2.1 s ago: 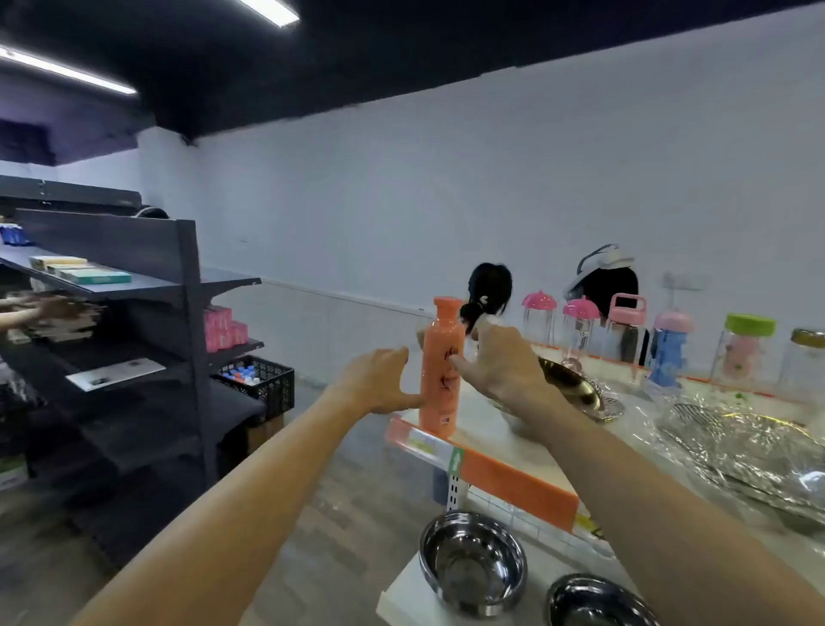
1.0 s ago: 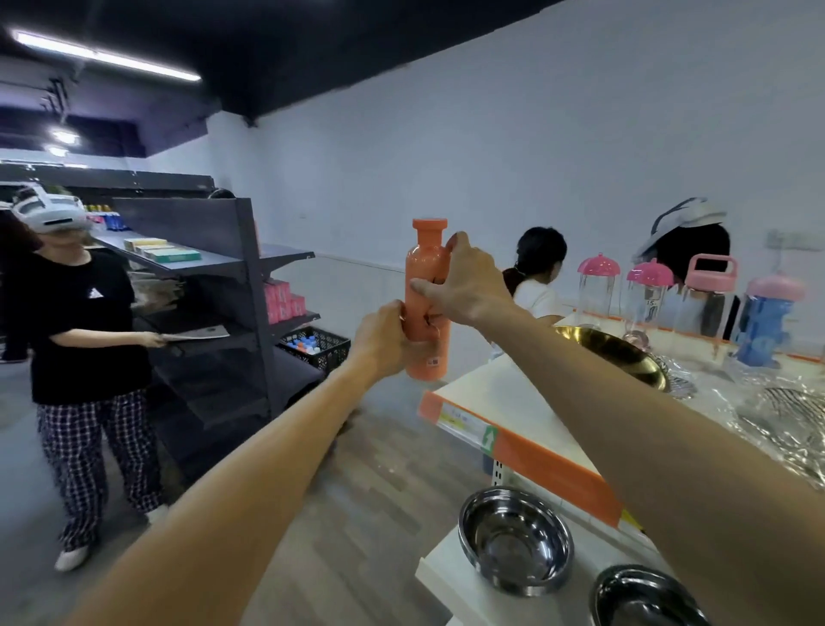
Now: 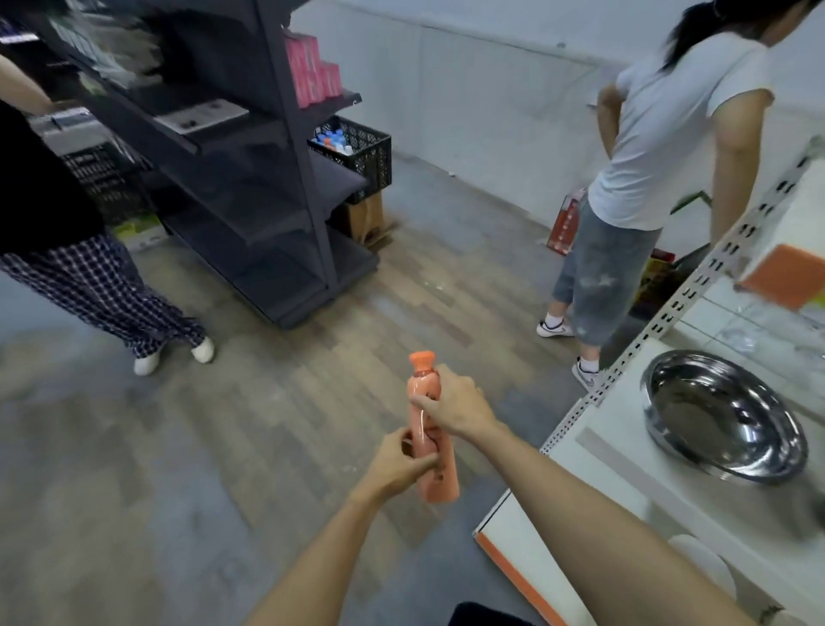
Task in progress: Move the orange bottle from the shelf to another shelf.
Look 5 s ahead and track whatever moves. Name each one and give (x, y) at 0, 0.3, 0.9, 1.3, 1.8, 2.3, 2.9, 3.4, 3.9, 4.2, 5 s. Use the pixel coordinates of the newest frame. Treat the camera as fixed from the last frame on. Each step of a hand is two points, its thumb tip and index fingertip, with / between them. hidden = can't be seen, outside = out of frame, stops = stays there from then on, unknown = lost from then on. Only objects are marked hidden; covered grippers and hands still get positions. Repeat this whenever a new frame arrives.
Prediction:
orange shampoo bottle: (431, 427) (412, 352) (412, 230) (408, 171) (431, 134) (446, 103) (437, 68) (418, 50) (367, 26) outside outside
left hand: (441, 465)/(431, 448) (421, 382)/(410, 373) (420, 251)/(410, 248) (414, 188)/(408, 188) (434, 148)/(428, 153) (451, 113)/(444, 118) (442, 77)/(435, 84) (425, 59)/(416, 65) (375, 35)/(365, 40) (346, 7)/(335, 7) outside
right hand: (412, 395)/(434, 388) (418, 325)/(432, 313) (412, 230)/(419, 226) (408, 170)/(415, 169) (430, 132)/(436, 137) (446, 106)/(450, 107) (437, 71)/(439, 71) (417, 52)/(416, 53) (366, 30)/(360, 28) outside outside

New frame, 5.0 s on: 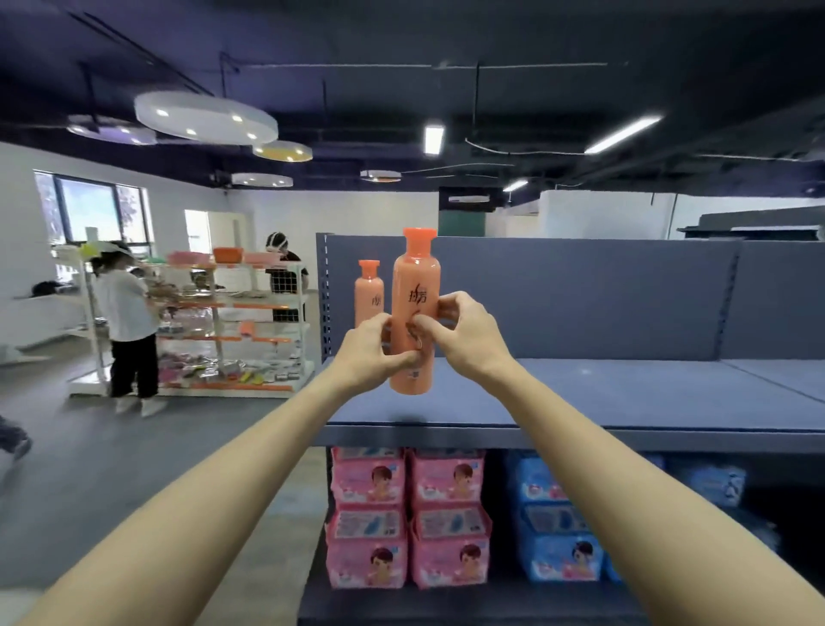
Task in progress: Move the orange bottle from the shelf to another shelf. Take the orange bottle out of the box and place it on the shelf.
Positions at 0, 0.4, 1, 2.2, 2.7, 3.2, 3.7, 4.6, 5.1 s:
orange shampoo bottle: (414, 312) (380, 330) (362, 323) (368, 319) stops
left hand: (423, 358)/(407, 333) (389, 368)/(369, 346) (366, 376)/(355, 341) (371, 366)/(351, 348) (370, 368)/(351, 352) (357, 371)/(346, 358) (438, 448)/(430, 428) outside outside
right hand: (416, 318)/(431, 308) (383, 331)/(394, 325) (361, 327)/(375, 289) (367, 322)/(382, 318) (366, 324)/(381, 319) (386, 347)/(395, 340) (477, 452)/(475, 437) outside outside

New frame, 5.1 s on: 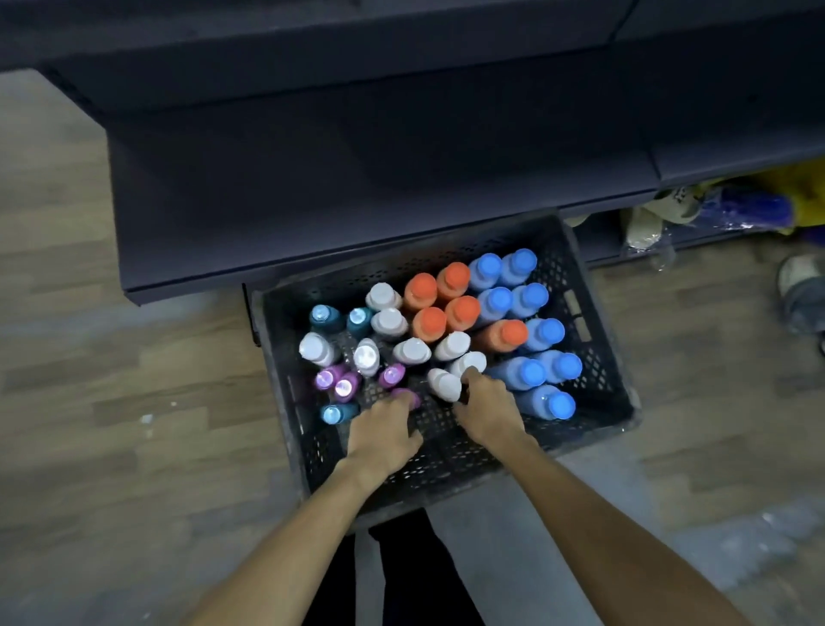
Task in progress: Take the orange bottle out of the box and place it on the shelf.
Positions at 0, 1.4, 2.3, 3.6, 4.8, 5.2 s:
orange shampoo bottle: (428, 325) (418, 226) hidden hidden hidden hidden
left hand: (418, 429)/(415, 404) (428, 304)/(403, 249) unknown
right hand: (458, 403)/(465, 384) (419, 180)/(415, 119) unknown

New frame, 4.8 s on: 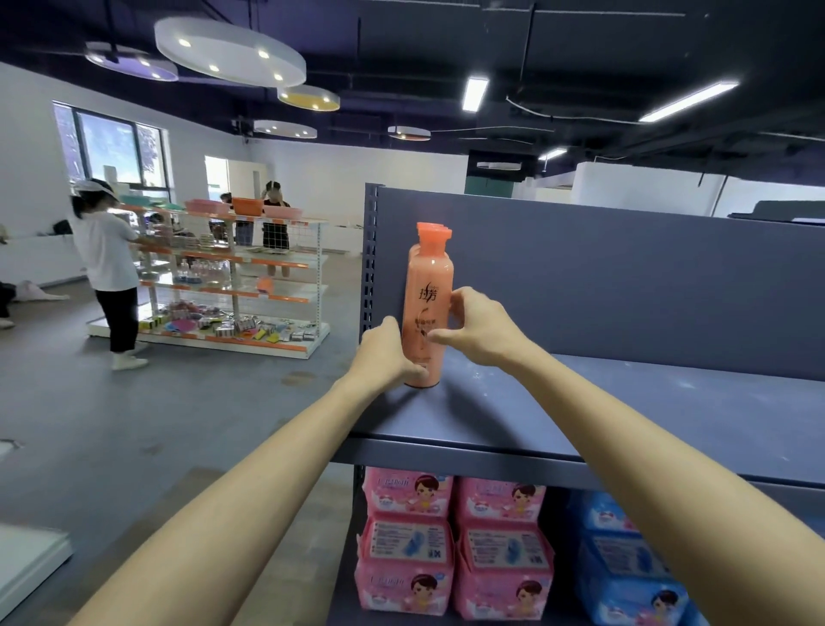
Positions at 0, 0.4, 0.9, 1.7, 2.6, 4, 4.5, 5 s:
orange shampoo bottle: outside outside outside outside outside outside (662, 464) (493, 349)
left hand: (427, 375)/(401, 340) (444, 360)/(416, 337) (682, 468)/(656, 423) outside outside outside (683, 552)/(663, 496) (503, 405)/(490, 376)
right hand: (430, 333)/(448, 302) (473, 352)/(491, 308) (709, 476)/(711, 436) outside outside (785, 584)/(765, 515) (670, 464)/(671, 416) (498, 341)/(514, 310)

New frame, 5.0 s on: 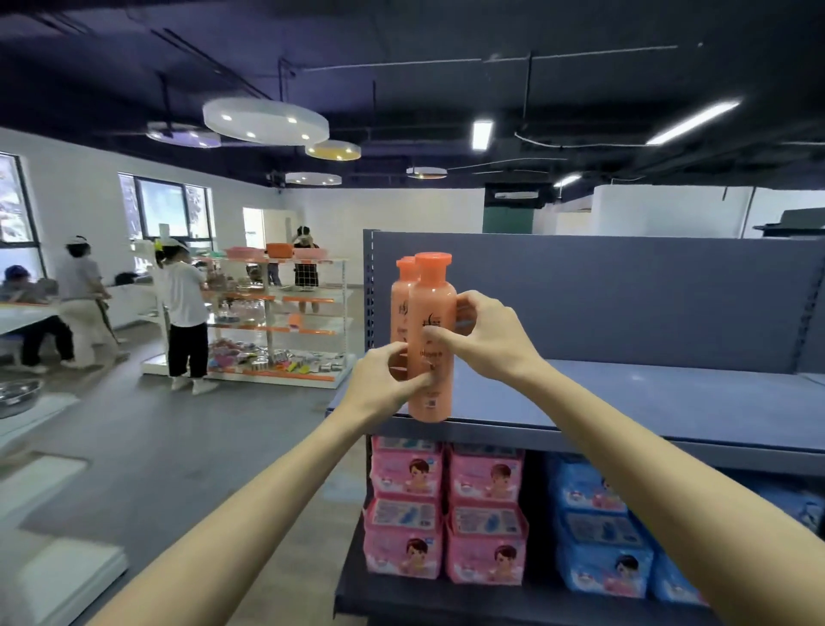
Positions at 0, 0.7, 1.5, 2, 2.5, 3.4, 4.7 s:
orange shampoo bottle: (431, 338) (400, 335) (402, 332) stops
left hand: (438, 375)/(432, 358) (408, 371)/(395, 354) (405, 366)/(393, 354) (405, 380)/(382, 364) (601, 467)/(579, 434) outside outside
right hand: (427, 331)/(444, 312) (391, 324)/(414, 309) (395, 323)/(414, 313) (423, 339)/(446, 317) (611, 429)/(629, 415) outside outside

